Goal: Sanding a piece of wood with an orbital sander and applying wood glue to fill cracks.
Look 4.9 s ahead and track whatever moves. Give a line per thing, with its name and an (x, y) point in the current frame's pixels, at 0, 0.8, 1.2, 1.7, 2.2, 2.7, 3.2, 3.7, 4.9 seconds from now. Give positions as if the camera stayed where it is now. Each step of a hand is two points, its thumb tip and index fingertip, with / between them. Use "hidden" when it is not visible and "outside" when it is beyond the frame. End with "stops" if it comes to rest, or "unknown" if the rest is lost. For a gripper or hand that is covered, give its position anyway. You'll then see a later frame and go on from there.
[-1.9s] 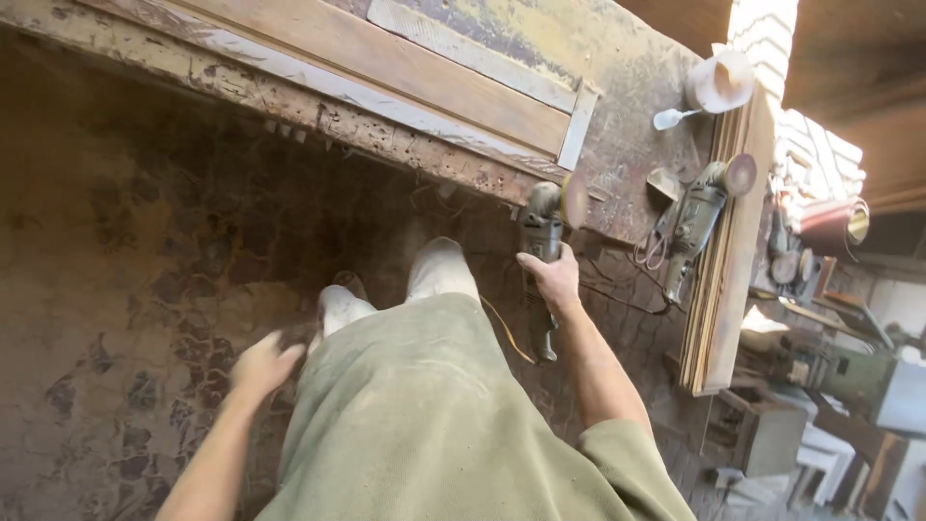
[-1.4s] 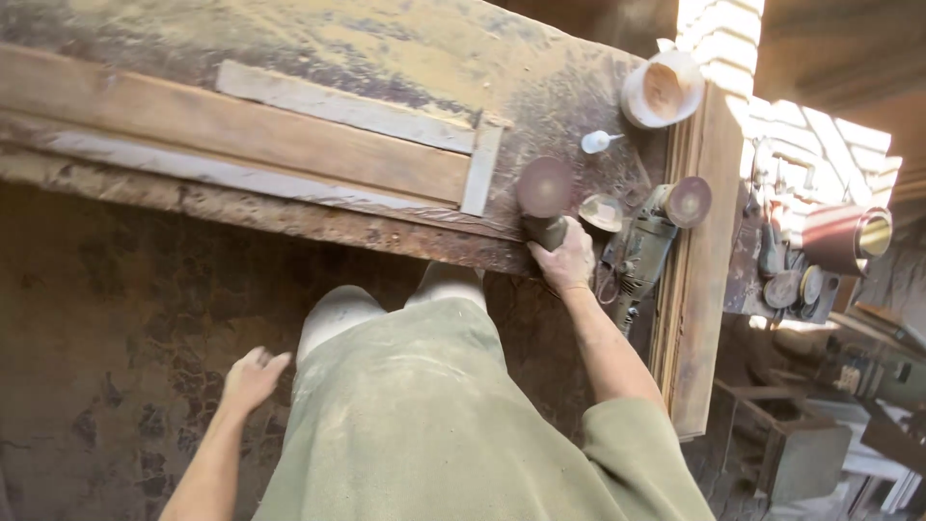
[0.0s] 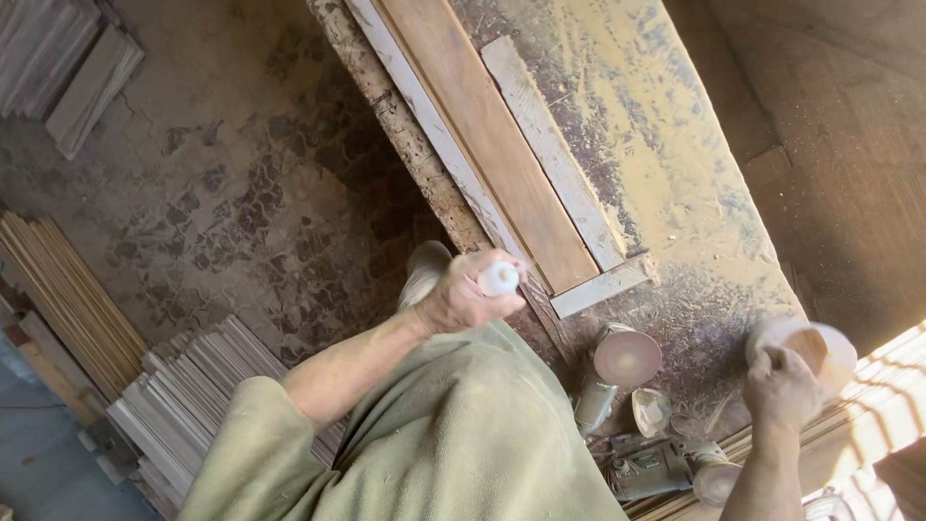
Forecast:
small white glue bottle with thin nozzle: (499, 278) (478, 149) (481, 146) (483, 165) (459, 155) (437, 118) (452, 141) (419, 91) (415, 72)
white plastic tub of sawdust: (805, 357) (729, 221) stops
left hand: (516, 303)/(522, 281) (483, 131)/(473, 140) (482, 132)/(470, 139) (484, 152)/(474, 161) (457, 138)/(454, 146) (434, 94)/(427, 101) (446, 118)/(439, 124) (415, 62)/(407, 75) (406, 44)/(396, 55)
right hand: (765, 353)/(758, 353) (574, 208)/(608, 189) (575, 210)/(610, 189) (574, 206)/(606, 185) (571, 209)/(603, 188) (575, 205)/(607, 179) (573, 203)/(607, 179) (573, 204)/(607, 178) (584, 205)/(613, 178)

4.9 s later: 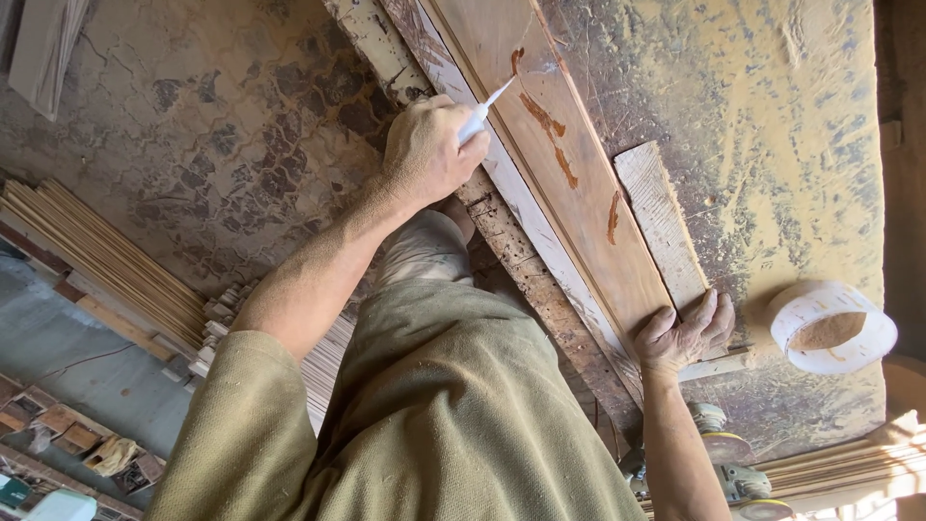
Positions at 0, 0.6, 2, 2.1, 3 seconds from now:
small white glue bottle with thin nozzle: (473, 123) (495, 162) (441, 318) (436, 320) (616, 410)
worn round sandpaper pad: hidden hidden (676, 493) (672, 489) (634, 454)
left hand: (475, 127)/(460, 141) (502, 165)/(490, 172) (454, 333)/(452, 307) (448, 337)/(445, 309) (603, 424)/(618, 412)
right hand: (668, 310)/(710, 290) (660, 305)/(707, 286) (823, 346)/(800, 346) (798, 355)/(798, 350) (619, 445)/(643, 447)

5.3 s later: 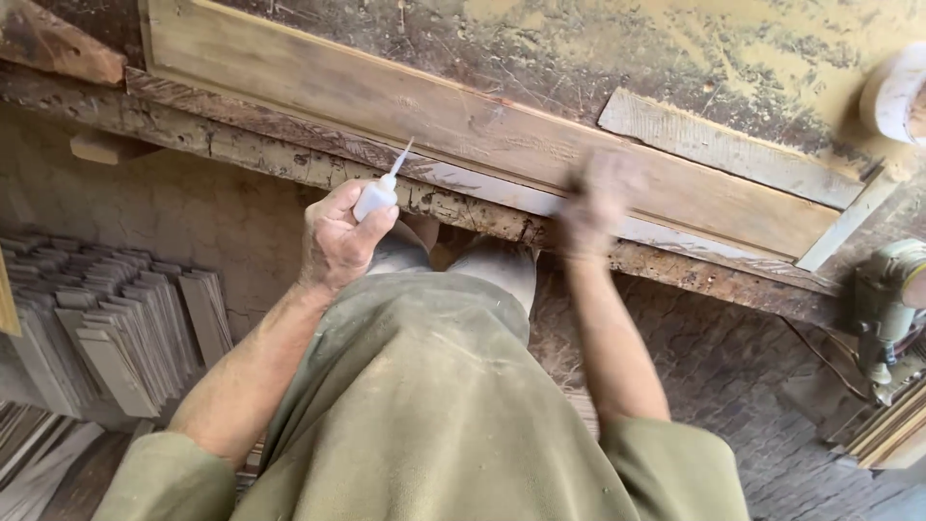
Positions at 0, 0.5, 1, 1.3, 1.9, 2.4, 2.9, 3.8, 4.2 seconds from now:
small white glue bottle with thin nozzle: (376, 198) (429, 194) (571, 217) (635, 210) (632, 218) (613, 216) (586, 227) (521, 210) (511, 196)
worn round sandpaper pad: (596, 174) (678, 188) (764, 216) (775, 223) (775, 216) (770, 214) (772, 211) stops
left hand: (404, 208)/(392, 199) (454, 204)/(446, 196) (573, 220)/(566, 219) (630, 219)/(625, 211) (634, 222)/(621, 218) (618, 219)/(604, 223) (592, 235)/(577, 229) (527, 214)/(522, 216) (517, 200)/(509, 207)
right hand: (606, 174)/(593, 140) (645, 187)/(662, 161) (743, 207)/(746, 195) (745, 237)/(779, 208) (742, 233)/(775, 203) (739, 230)/(774, 199) (743, 228)/(776, 194) (756, 219)/(781, 192) (759, 214)/(782, 189)

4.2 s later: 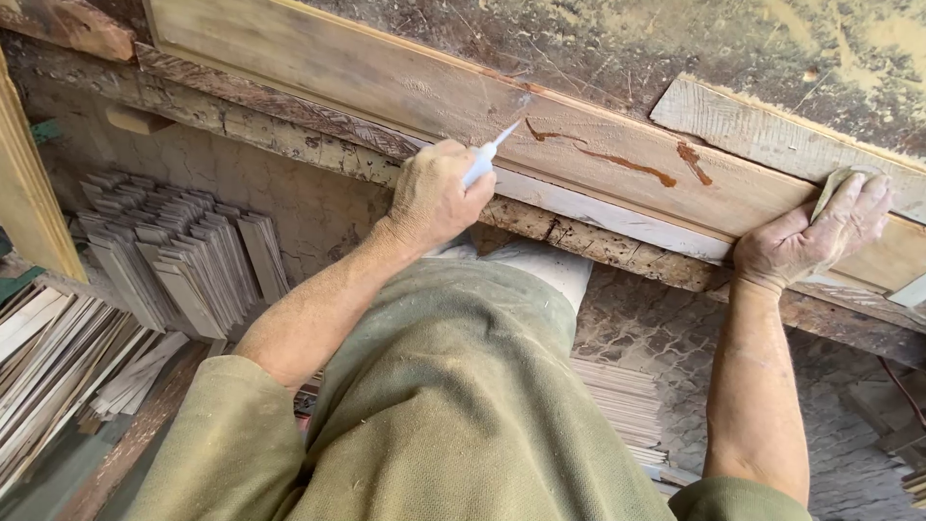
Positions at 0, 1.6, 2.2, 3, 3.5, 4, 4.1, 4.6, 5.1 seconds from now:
small white glue bottle with thin nozzle: (479, 164) (449, 171) (474, 180) (552, 199) (623, 209) (618, 194) (613, 193) (492, 211) (172, 109)
worn round sandpaper pad: (842, 192) (813, 195) (839, 184) (834, 195) (828, 200) (817, 204) (819, 207) (750, 217) (348, 80)
left hand: (483, 168)/(477, 176) (453, 172)/(440, 195) (479, 185)/(474, 188) (556, 207)/(542, 208) (623, 213)/(609, 216) (623, 205)/(607, 197) (617, 203)/(602, 202) (494, 213)/(490, 225) (169, 107)/(186, 109)
right hand: (817, 203)/(857, 172) (781, 181)/(773, 175) (804, 195)/(853, 166) (799, 206)/(854, 178) (795, 211)/(846, 183) (790, 213)/(838, 185) (791, 218)/(842, 187) (731, 219)/(739, 185) (339, 114)/(304, 76)

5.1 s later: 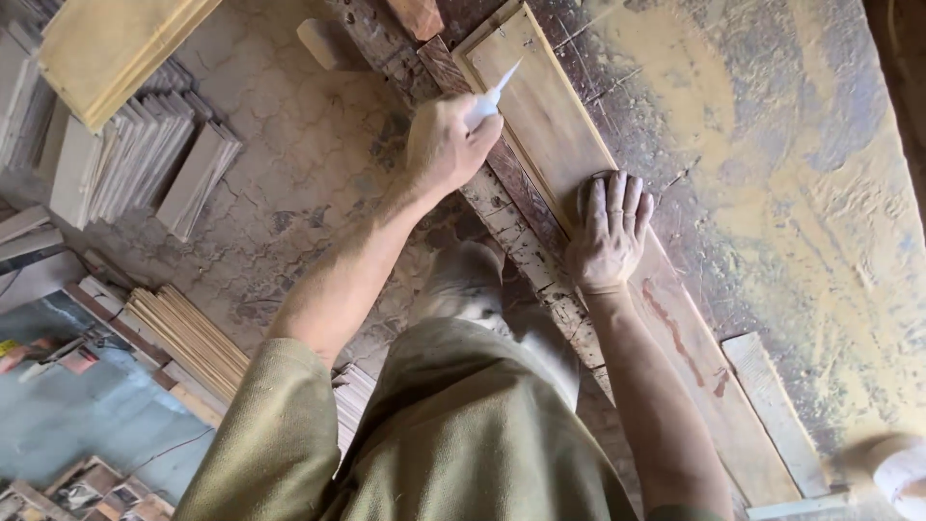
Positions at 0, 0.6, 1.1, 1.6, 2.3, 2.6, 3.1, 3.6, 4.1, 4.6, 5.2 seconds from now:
small white glue bottle with thin nozzle: (482, 110) (468, 61) (470, 69) (464, 224) (428, 135) (393, 78) (406, 64) (409, 60) (410, 57) (477, 75) (497, 88)
white plastic tub of sawdust: (904, 480) (904, 480) (924, 466) (921, 439) (739, 234) (742, 219) stops
worn round sandpaper pad: (608, 197) (587, 226) (598, 241) (598, 241) (598, 241) (598, 241) (601, 236) (544, 35) (545, 65) (586, 141) (597, 154)
left hand: (490, 113)/(487, 117) (474, 64)/(469, 61) (485, 84)/(477, 77) (478, 227)/(463, 245) (448, 133)/(430, 154) (418, 82)/(398, 102) (428, 73)/(400, 84) (431, 69)/(405, 76) (435, 70)/(405, 81) (484, 86)/(471, 82) (507, 96)/(493, 100)
right hand: (583, 212)/(595, 176) (562, 247)/(587, 210) (882, 423)/outside (879, 399)/(866, 401) (751, 233)/(752, 235) (666, 191)/(665, 184) (579, 235)/(611, 216) (520, 90)/(522, 60) (517, 95)/(513, 71) (560, 161)/(556, 142) (568, 177)/(565, 151)

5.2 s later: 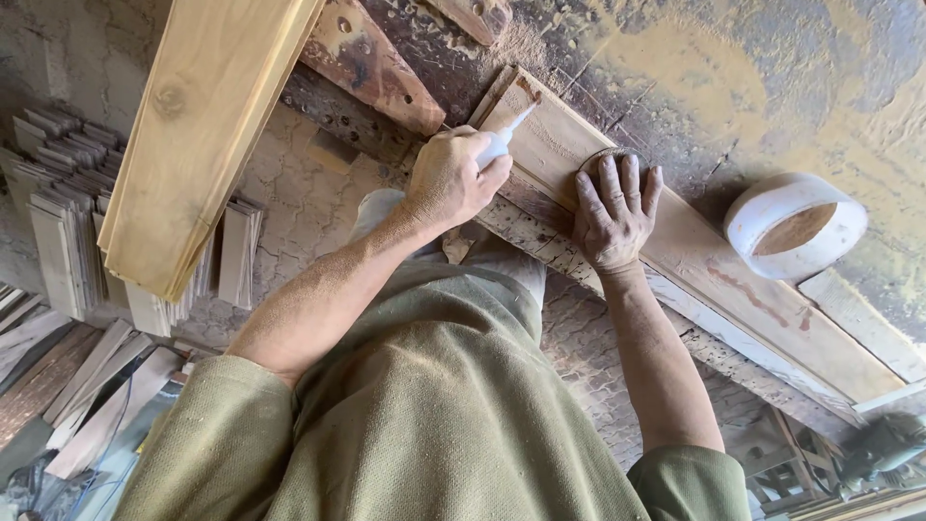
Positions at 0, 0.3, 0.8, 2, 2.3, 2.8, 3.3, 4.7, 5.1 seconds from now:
small white glue bottle with thin nozzle: (493, 145) (483, 141) (386, 166) (425, 163) (466, 139) (470, 139) (451, 153) (534, 253) (656, 306)
worn round sandpaper pad: (612, 175) (614, 174) (507, 105) (522, 102) (641, 165) (653, 165) (653, 160) (732, 315) (716, 278)
left hand: (507, 154)/(492, 155) (500, 149)/(483, 152) (405, 174)/(391, 182) (449, 172)/(428, 174) (477, 148)/(461, 152) (487, 145)/(472, 151) (468, 163)/(450, 174) (551, 267)/(532, 262) (666, 320)/(649, 310)
right hand: (584, 194)/(576, 172) (586, 195)/(581, 169) (492, 140)/(477, 110) (504, 124)/(492, 94) (604, 168)/(611, 146) (622, 179)/(634, 148) (623, 173)/(632, 141) (698, 291)/(722, 279) (674, 263)/(686, 252)

